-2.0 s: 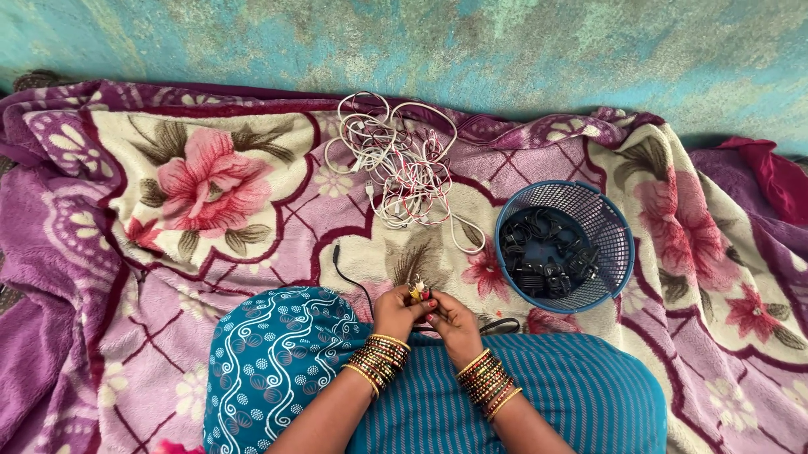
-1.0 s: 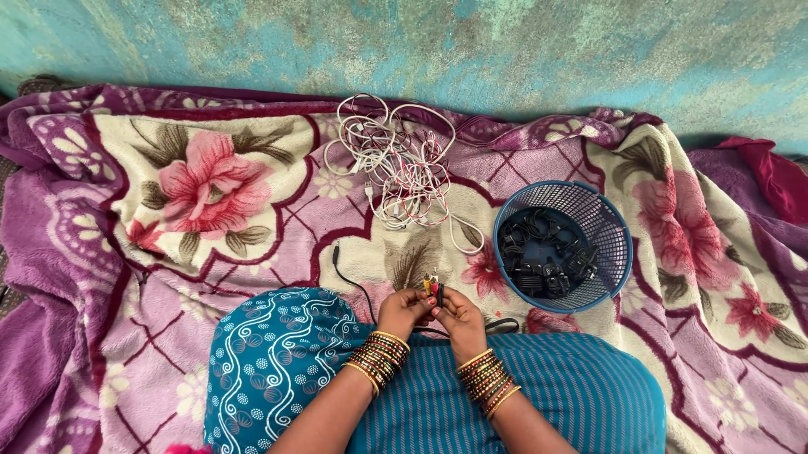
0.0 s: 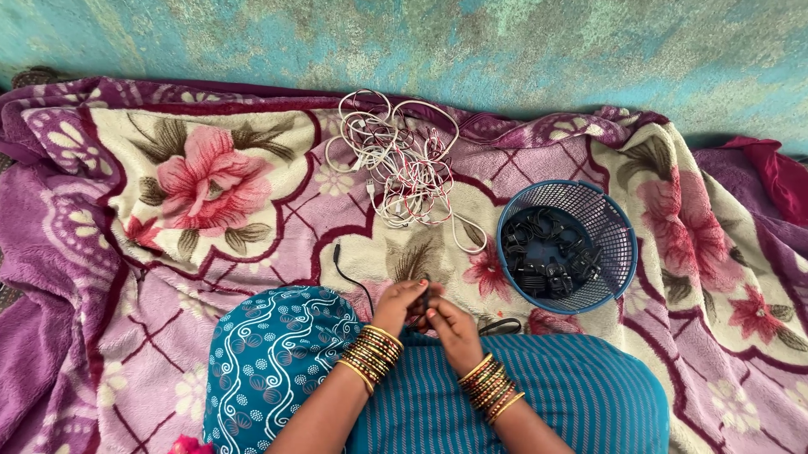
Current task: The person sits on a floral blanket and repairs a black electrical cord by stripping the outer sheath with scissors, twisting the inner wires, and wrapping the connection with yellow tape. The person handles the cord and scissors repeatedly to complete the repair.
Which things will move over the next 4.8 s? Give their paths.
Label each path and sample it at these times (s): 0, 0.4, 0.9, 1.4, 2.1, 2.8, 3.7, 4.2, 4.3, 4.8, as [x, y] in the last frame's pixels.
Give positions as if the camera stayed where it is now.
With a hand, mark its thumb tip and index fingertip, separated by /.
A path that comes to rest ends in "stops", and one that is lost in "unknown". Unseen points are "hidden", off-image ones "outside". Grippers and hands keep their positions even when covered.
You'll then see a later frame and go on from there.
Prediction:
black AV cable with colored plugs: [423, 315] [412, 301] [402, 300] [393, 300] [423, 281] [420, 289] [407, 333] [418, 243] [419, 240] [417, 260]
left hand: [420, 283]/[434, 289] [399, 272]/[408, 270] [387, 267]/[391, 266] [362, 259]/[371, 258] [379, 253]/[391, 258] [431, 288]/[424, 304] [388, 346]/[386, 362] [314, 223]/[325, 256] [322, 218]/[336, 243] [450, 281]/[430, 308]
right hand: [429, 313]/[419, 309] [421, 314]/[411, 317] [416, 317]/[411, 325] [413, 321]/[411, 327] [442, 303]/[440, 310] [427, 309]/[419, 313] [439, 306]/[437, 306] [460, 297]/[462, 307] [455, 300]/[455, 311] [452, 300]/[445, 311]

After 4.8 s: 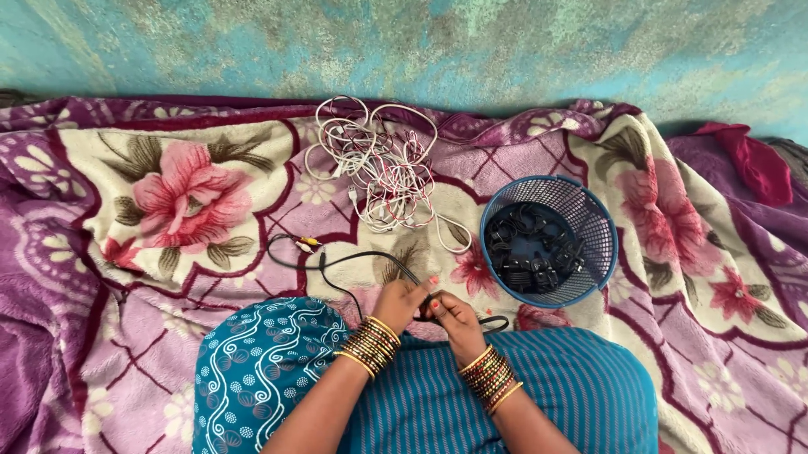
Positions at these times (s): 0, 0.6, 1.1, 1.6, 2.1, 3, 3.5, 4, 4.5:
black AV cable with colored plugs: [398, 264] [376, 306] [386, 320] [430, 269] [404, 262] [407, 270] [410, 278] [394, 286] [354, 271]
left hand: [432, 283]/[414, 311] [412, 298]/[413, 321] [361, 305]/[367, 326] [440, 301]/[412, 314] [426, 286]/[417, 295] [438, 298]/[428, 323] [424, 295]/[410, 316] [388, 269]/[388, 295] [283, 241]/[298, 273]
right hand: [435, 302]/[429, 314] [417, 321]/[409, 316] [407, 323]/[411, 326] [431, 304]/[427, 306] [429, 304]/[428, 290] [437, 298]/[438, 292] [500, 276]/[504, 276] [442, 360]/[434, 351] [441, 326]/[447, 323]

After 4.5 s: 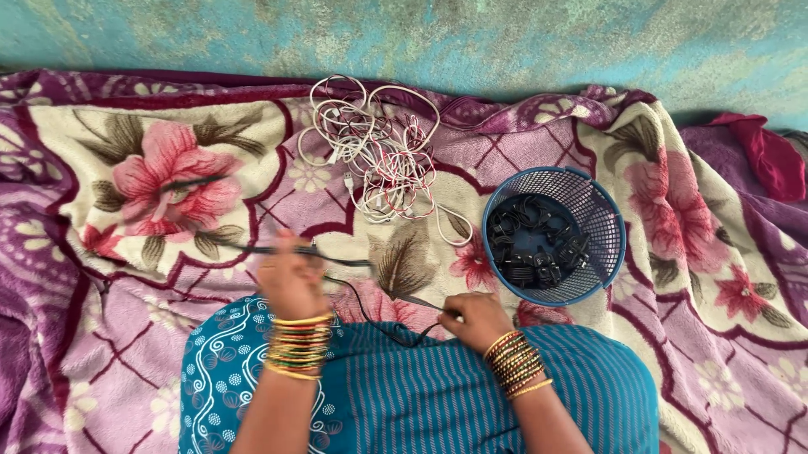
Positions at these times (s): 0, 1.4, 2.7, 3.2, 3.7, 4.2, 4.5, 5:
black AV cable with colored plugs: [353, 262] [372, 272] [330, 271] [341, 266] [361, 262] [406, 262] [401, 265] [414, 266]
left hand: [279, 232]/[295, 265] [382, 264]/[388, 282] [157, 259]/[190, 275] [186, 244]/[210, 264] [304, 236]/[310, 234] [440, 294]/[423, 308] [432, 288]/[421, 315] [442, 298]/[417, 315]
right hand: [443, 318]/[449, 315] [448, 330]/[436, 297] [483, 292]/[480, 286] [455, 307]/[451, 302] [446, 303]/[436, 285] [436, 311]/[435, 321] [432, 313]/[432, 321] [434, 318]/[428, 326]

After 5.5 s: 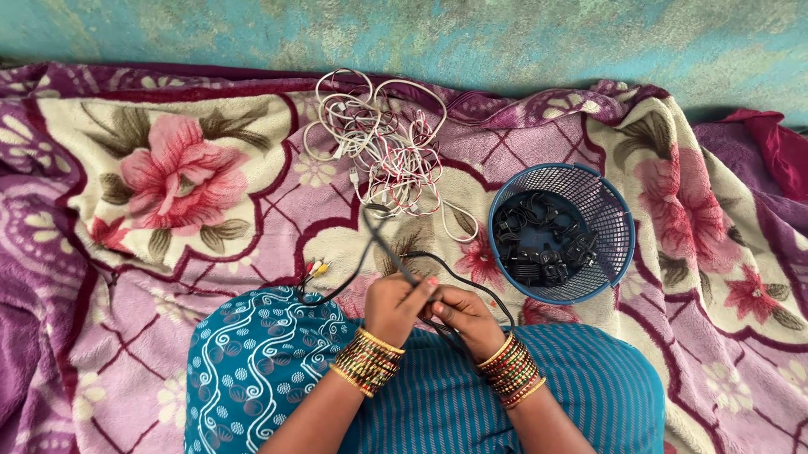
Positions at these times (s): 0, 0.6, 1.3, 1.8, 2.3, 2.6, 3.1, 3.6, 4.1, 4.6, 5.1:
black AV cable with colored plugs: [398, 262] [348, 295] [377, 242] [367, 261] [325, 300] [322, 368] [356, 284] [368, 293] [380, 286] [364, 288] [385, 285]
left hand: [431, 281]/[427, 300] [316, 269]/[325, 273] [381, 252]/[383, 256] [439, 286]/[423, 309] [442, 326]/[431, 336] [437, 366]/[416, 375] [401, 279]/[402, 293] [442, 290]/[435, 304] [374, 268]/[370, 282] [448, 331]/[431, 334] [373, 264]/[373, 292]
right hand: [438, 308]/[425, 308] [419, 319]/[417, 327] [443, 295]/[436, 304] [433, 299]/[422, 300] [441, 327]/[434, 325] [445, 326]/[438, 325] [435, 312]/[436, 310] [433, 310]/[436, 302] [460, 292]/[460, 288] [407, 353]/[398, 327] [502, 303]/[511, 323]

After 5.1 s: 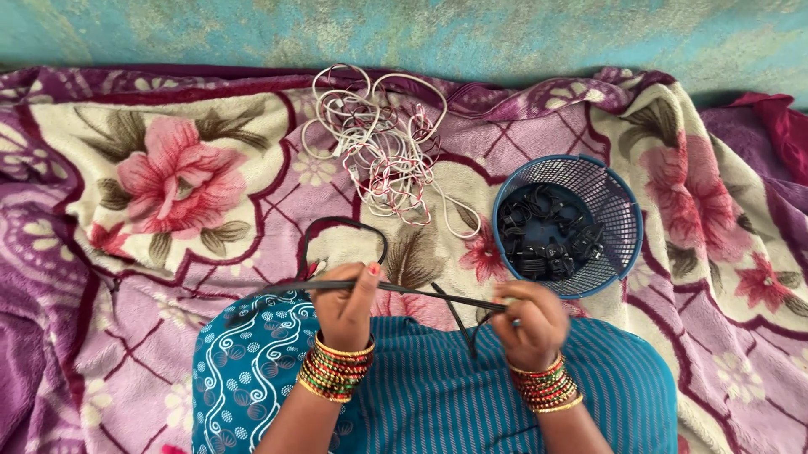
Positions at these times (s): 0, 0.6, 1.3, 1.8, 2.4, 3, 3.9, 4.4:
black AV cable with colored plugs: [385, 286] [361, 275] [350, 282] [354, 247] [370, 275] [318, 393] [350, 234] [338, 247]
left hand: [371, 266]/[373, 294] [315, 251]/[327, 271] [130, 263]/[170, 285] [398, 266]/[399, 283] [446, 295]/[449, 317] [377, 412]/[379, 410] [362, 244]/[370, 260] [444, 288]/[432, 317]
right hand: [504, 301]/[514, 321] [493, 314]/[515, 295] [485, 310]/[487, 297] [449, 304]/[435, 287] [453, 313]/[444, 327] [454, 345]/[450, 359] [450, 290]/[446, 301] [445, 305]/[440, 313]

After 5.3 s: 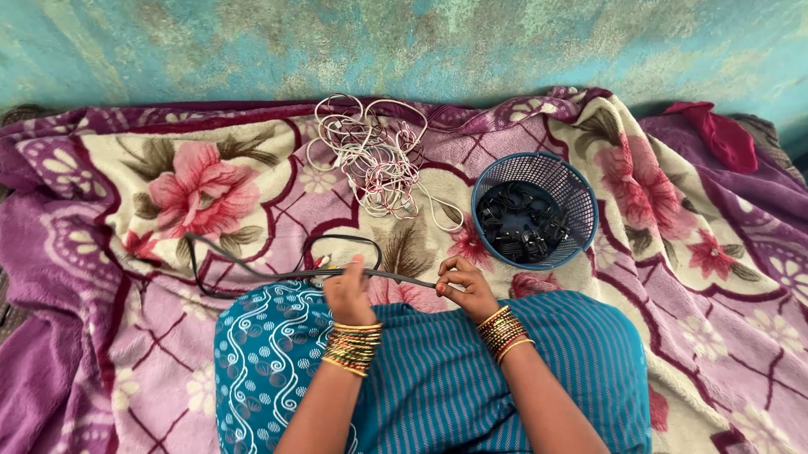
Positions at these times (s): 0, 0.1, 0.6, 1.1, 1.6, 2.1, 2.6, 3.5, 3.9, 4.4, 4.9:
black AV cable with colored plugs: [322, 272] [310, 272] [332, 246] [315, 228] [323, 233] [316, 240] [345, 274] [348, 298] [368, 302] stops
left hand: [361, 265]/[366, 267] [347, 259]/[355, 269] [307, 238]/[319, 252] [418, 273]/[418, 265] [430, 284]/[425, 287] [431, 282]/[431, 283] [426, 284]/[429, 285] [420, 283]/[418, 284] [445, 295]/[443, 301] [438, 294]/[437, 299] [440, 286]/[431, 290]
right hand: [436, 291]/[439, 292] [433, 288]/[437, 291] [435, 284]/[425, 277] [432, 291]/[428, 280] [440, 277]/[437, 269] [463, 262]/[464, 262] [598, 270]/[601, 266] [436, 279]/[428, 284] [451, 271]/[451, 280] [456, 261]/[451, 270] [499, 250]/[487, 261]

